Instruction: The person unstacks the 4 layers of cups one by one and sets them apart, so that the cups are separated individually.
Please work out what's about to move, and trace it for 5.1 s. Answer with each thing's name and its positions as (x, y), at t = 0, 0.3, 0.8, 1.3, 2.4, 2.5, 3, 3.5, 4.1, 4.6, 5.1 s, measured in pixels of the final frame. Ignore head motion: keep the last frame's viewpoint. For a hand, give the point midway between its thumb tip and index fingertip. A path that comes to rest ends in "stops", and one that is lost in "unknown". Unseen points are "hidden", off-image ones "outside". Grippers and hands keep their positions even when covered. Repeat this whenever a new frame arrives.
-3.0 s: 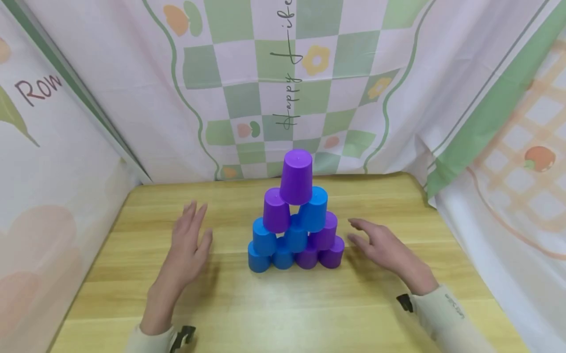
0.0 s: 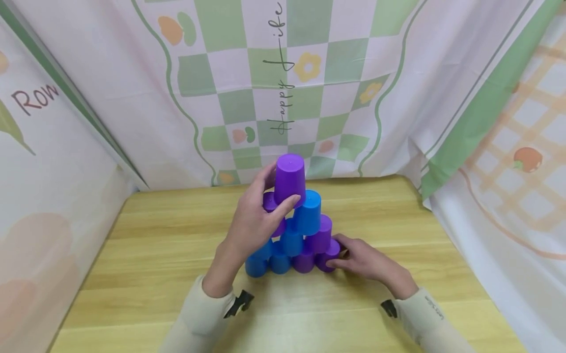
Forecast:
purple plastic cup: (290, 180) (290, 179) (284, 177) (257, 174) (192, 183) (190, 184) (189, 197) (181, 208) (175, 222) (173, 230) (173, 231)
left hand: (300, 180) (301, 181) (294, 180) (268, 178) (207, 183) (205, 184) (204, 196) (196, 208) (187, 223) (185, 232) (184, 234)

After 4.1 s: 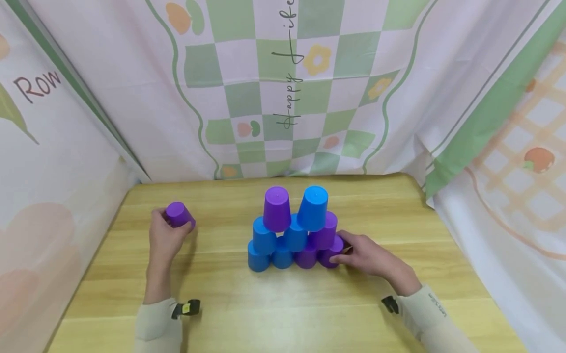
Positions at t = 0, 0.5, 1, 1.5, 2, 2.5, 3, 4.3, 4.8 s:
left hand: (191, 217) (188, 226) (187, 228) (189, 227) (194, 219) (190, 209) (196, 194) (254, 192) (278, 194)

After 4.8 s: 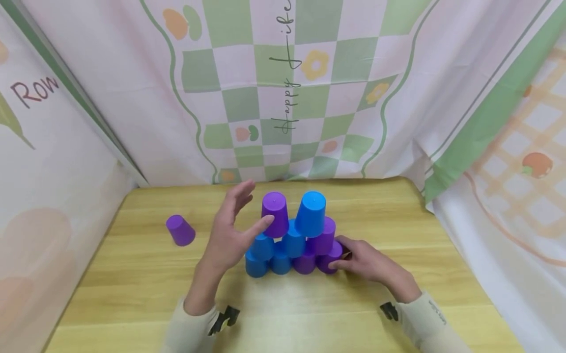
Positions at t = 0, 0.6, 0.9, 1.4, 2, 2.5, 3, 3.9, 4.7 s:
purple plastic cup: (275, 215) (275, 215) (275, 215) (275, 214) (274, 215) (262, 210) (245, 208) (218, 214) (212, 222)
left hand: (275, 200) (285, 205) (287, 207) (289, 209) (287, 209) (274, 204) (255, 202) (227, 207) (222, 215)

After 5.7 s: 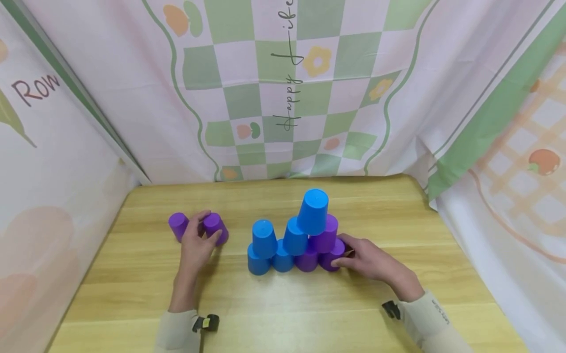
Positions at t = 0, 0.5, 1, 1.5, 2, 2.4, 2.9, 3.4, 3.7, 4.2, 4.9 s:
left hand: (226, 222) (227, 223) (226, 220) (225, 220) (224, 216) (227, 206) (241, 197) (261, 194) (275, 193) (293, 193) (324, 197)

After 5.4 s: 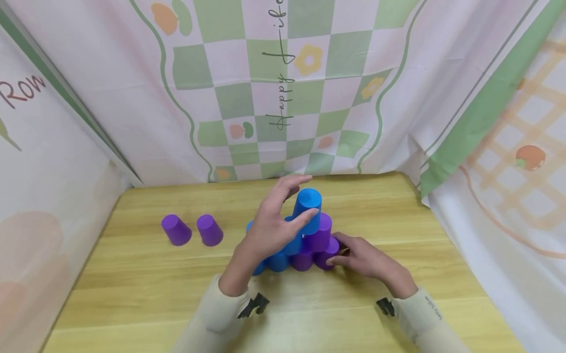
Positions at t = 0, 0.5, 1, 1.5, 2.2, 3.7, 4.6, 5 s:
blue plastic cup: (307, 211) (307, 211) (308, 210) (307, 210) (297, 217) (239, 213) (210, 211) (217, 213)
left hand: (326, 196) (327, 196) (327, 197) (326, 199) (317, 207) (249, 203) (221, 200) (225, 201)

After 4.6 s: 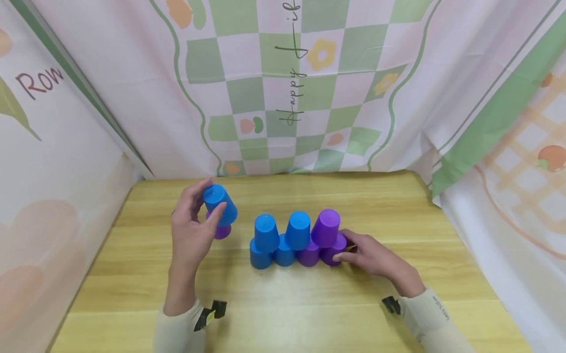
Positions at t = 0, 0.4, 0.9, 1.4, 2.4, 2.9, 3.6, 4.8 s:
blue plastic cup: (220, 205) (226, 207) (234, 207) (240, 210) (243, 215) stops
left hand: (231, 194) (234, 196) (243, 197) (251, 200) (257, 206) (257, 206) (256, 202) (268, 204)

